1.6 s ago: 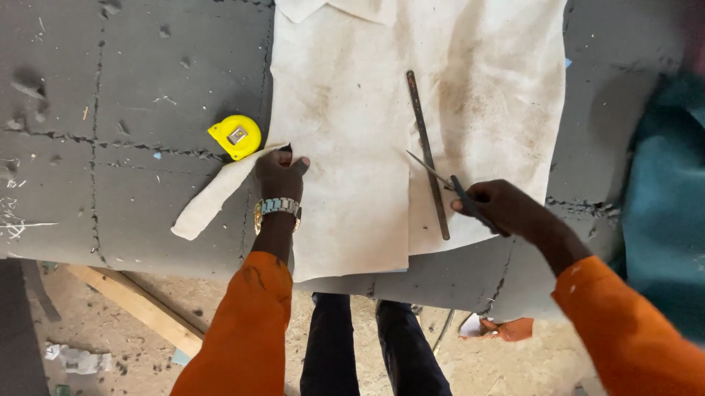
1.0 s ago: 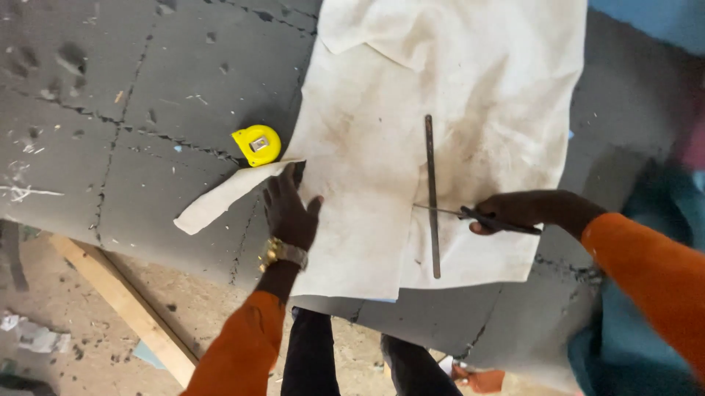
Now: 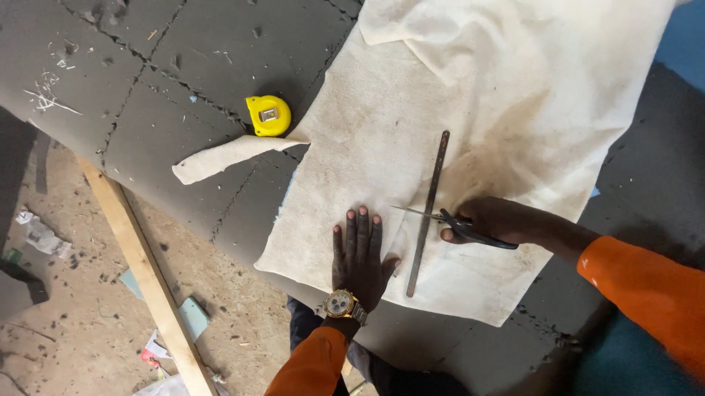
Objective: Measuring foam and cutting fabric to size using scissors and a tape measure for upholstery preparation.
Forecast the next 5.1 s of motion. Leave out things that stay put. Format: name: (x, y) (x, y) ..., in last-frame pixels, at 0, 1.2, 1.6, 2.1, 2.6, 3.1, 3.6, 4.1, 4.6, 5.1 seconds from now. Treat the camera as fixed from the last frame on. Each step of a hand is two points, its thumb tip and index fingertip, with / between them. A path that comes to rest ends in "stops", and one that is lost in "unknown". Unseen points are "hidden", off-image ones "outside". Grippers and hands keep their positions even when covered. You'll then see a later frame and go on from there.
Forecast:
black-handled scissors: (452, 222) (442, 214) (441, 213) (426, 212) (419, 208) (408, 205) (391, 202) (376, 196) (372, 193) (360, 186)
right hand: (440, 238)/(465, 239) (428, 232)/(459, 230) (429, 234)/(462, 228) (406, 227)/(433, 226) (396, 229)/(431, 220) (384, 220)/(418, 215) (375, 217)/(401, 212) (366, 209)/(386, 208) (366, 204)/(388, 203) (350, 193)/(363, 201)

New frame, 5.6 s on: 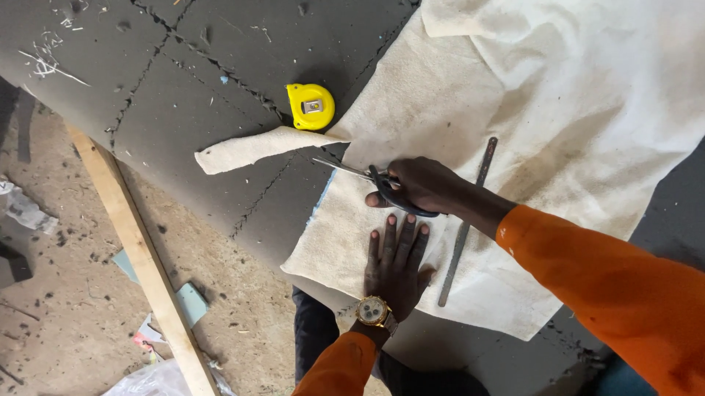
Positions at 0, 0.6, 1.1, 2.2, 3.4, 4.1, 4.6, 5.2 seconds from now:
black-handled scissors: (379, 181) (490, 162) stops
cream fabric square: (369, 247) (382, 239) (372, 239) (286, 232) outside (143, 62) (167, 83) (144, 80)
light blue foam square: hidden hidden hidden hidden outside (168, 75) (184, 94) (165, 94)
left hand: (430, 270)/(427, 225) (349, 195)/(320, 159) (363, 201)/(360, 160) (219, 242)/(219, 204) outside (87, 55)/(67, 38) (93, 41)/(76, 21) (87, 29)/outside
right hand: (367, 211)/(391, 208) (480, 211)/(506, 180) (373, 247)/(428, 217) (318, 310)/(358, 264) (37, 21)/outside (192, 83)/(213, 56) (208, 126)/(235, 116) (194, 43)/(207, 36)

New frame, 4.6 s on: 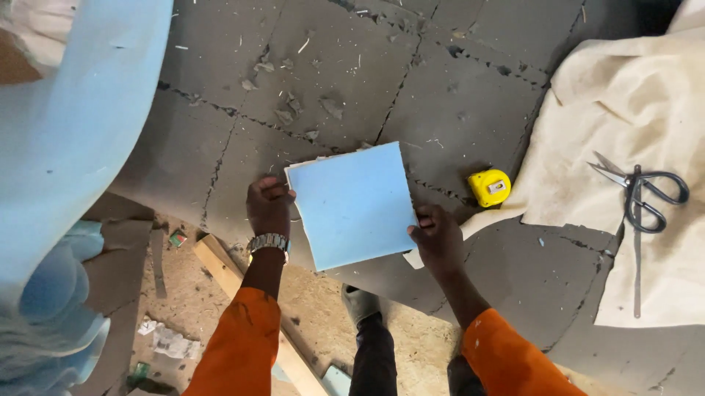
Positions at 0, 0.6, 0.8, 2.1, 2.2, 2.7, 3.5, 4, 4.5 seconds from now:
light blue foam square: (354, 206) (346, 212) (347, 217) (345, 210) (347, 211) (345, 215) (347, 216) (340, 212) (365, 206)
left hand: (293, 190)/(275, 179) (298, 184)/(283, 164) (297, 186)/(289, 168) (377, 195)/(367, 154) (374, 186)/(354, 152) (368, 189)/(351, 153) (305, 225)/(254, 209) (318, 242)/(296, 239) (344, 231)/(310, 222)
right hand: (407, 229)/(418, 213) (390, 170)/(395, 161) (390, 176)/(393, 168) (376, 230)/(399, 192) (366, 230)/(384, 191) (373, 242)/(401, 194) (453, 235)/(480, 205) (402, 237)/(414, 219) (432, 230)/(437, 221)

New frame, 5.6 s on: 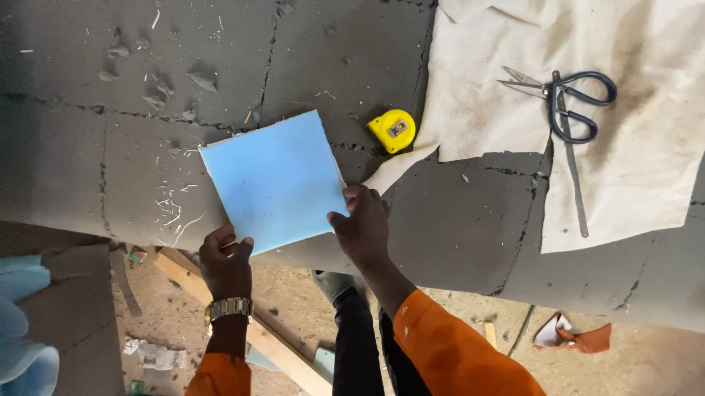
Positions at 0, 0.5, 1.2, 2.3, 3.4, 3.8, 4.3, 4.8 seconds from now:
black-handled scissors: (560, 98) (560, 98) (560, 98) (560, 98) (560, 98) (560, 98) (532, 57) (525, 78)
large cream fabric sheet: (567, 90) (567, 90) (567, 90) (518, 60) (541, 68) (557, 55) (562, 87) (515, 112)
light blue foam square: (278, 181) (267, 204) (362, 220) (533, 216) (614, 228) (639, 192) (536, 279) (500, 278)
thin dark metal strip: (571, 155) (571, 155) (571, 155) (571, 155) (571, 155) (526, 157) (471, 160) (417, 162)
left hand: (248, 240)/(233, 229) (246, 256)/(210, 225) (313, 268)/(311, 258) (510, 253)/(491, 253) (558, 263)/(550, 238) (584, 222)/(571, 188) (483, 281)/(487, 276) (442, 281)/(449, 264)
right hand: (334, 217)/(345, 196) (350, 235)/(350, 226) (433, 245)/(429, 247) outside outside outside outside (680, 249)/(676, 250)

